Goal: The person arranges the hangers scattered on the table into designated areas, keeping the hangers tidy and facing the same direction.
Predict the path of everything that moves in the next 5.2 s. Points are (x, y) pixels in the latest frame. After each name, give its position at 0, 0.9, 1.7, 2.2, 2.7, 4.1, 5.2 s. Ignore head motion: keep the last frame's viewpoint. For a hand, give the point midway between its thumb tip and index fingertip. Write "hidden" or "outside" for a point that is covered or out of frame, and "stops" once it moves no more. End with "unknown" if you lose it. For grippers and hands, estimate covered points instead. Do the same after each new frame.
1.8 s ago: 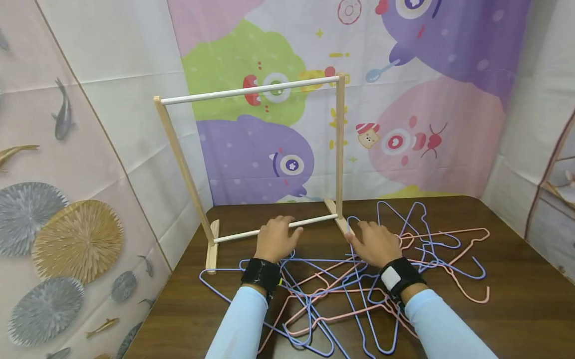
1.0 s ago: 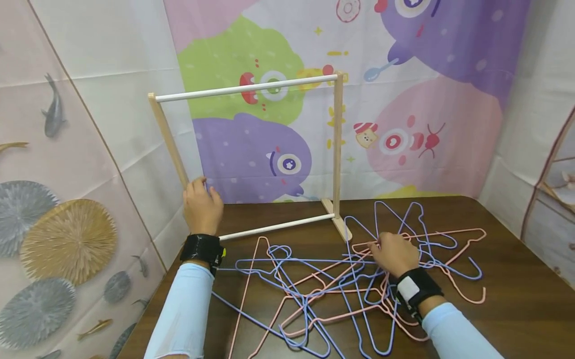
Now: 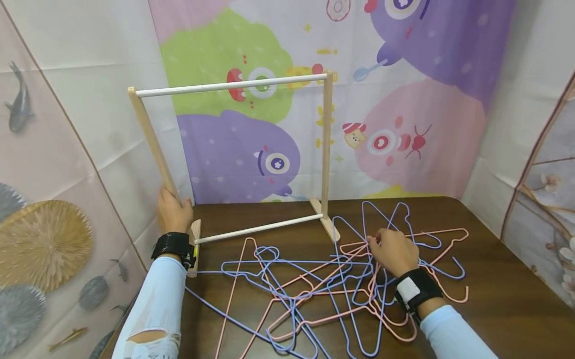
pink wire hanger: (340, 297) (340, 297) (340, 297) (341, 294) (344, 294) (363, 298) (369, 295)
right hand: (365, 236) (374, 278) (376, 314) (391, 310) (387, 291) (388, 260) (362, 259)

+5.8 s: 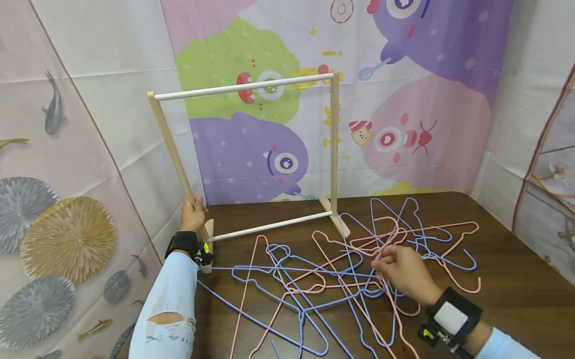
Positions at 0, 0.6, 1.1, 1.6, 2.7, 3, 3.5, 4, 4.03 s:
pink wire hanger: (367, 282) (383, 280) (393, 254) (337, 193) (315, 140) (313, 149) (304, 145) stops
right hand: (367, 257) (372, 244) (377, 215) (331, 153) (321, 121) (327, 123) (363, 179) (385, 252) (385, 253)

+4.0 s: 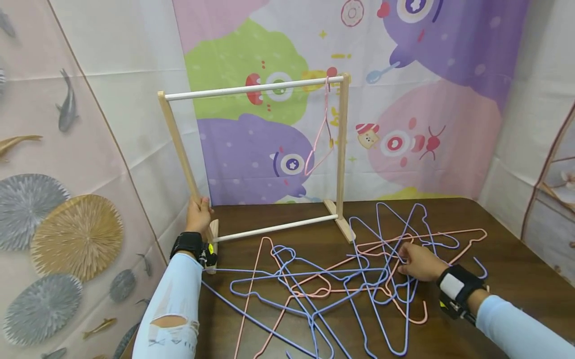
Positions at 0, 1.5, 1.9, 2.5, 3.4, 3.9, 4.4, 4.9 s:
blue wire hanger: (385, 285) (402, 280) (409, 271) (389, 263) (283, 185) (287, 140) (278, 144) (275, 152)
right hand: (391, 258) (407, 263) (404, 245) (378, 242) (272, 154) (278, 112) (270, 124) (271, 135)

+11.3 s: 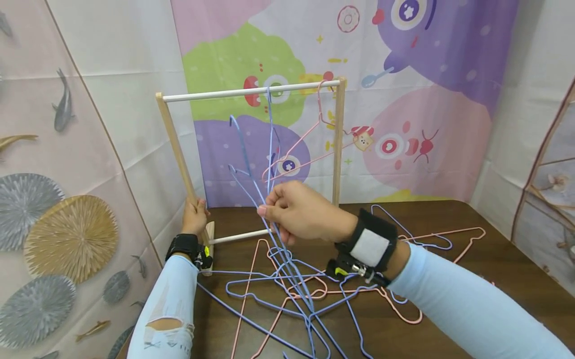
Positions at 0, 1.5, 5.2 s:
blue wire hanger: (272, 231) (272, 158) (273, 163)
right hand: (262, 212) (264, 143) (457, 248)

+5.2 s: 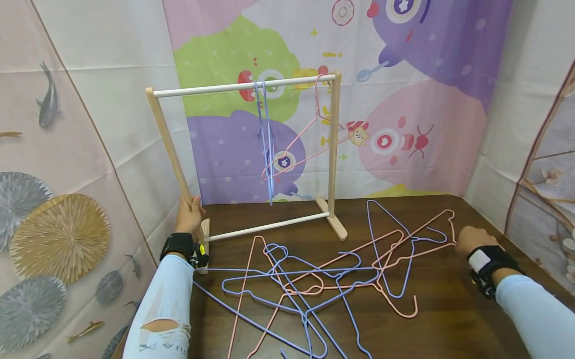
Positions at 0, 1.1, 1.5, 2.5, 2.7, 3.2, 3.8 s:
pink wire hanger: (424, 240) (407, 252) (402, 260) (420, 252) (418, 253) (414, 245) (379, 239)
right hand: (451, 243) (409, 222) (383, 224) (393, 209) (394, 209) (393, 201) (359, 186)

